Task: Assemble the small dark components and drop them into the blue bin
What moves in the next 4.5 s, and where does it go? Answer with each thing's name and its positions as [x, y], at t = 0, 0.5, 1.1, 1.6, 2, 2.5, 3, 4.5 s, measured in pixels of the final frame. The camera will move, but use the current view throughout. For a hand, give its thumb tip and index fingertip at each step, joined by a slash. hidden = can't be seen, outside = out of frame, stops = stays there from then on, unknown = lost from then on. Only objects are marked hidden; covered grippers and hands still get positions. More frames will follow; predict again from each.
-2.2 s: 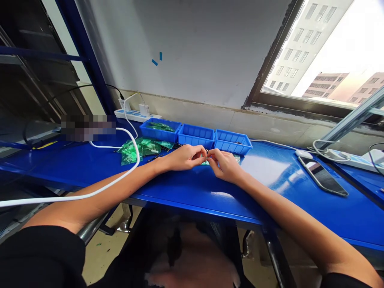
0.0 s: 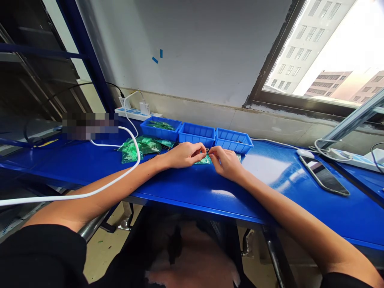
left hand: [205, 156]/[204, 157] [206, 156]/[204, 158] [206, 157]/[203, 160] [205, 158]/[203, 162] [206, 158]/[203, 162] stops

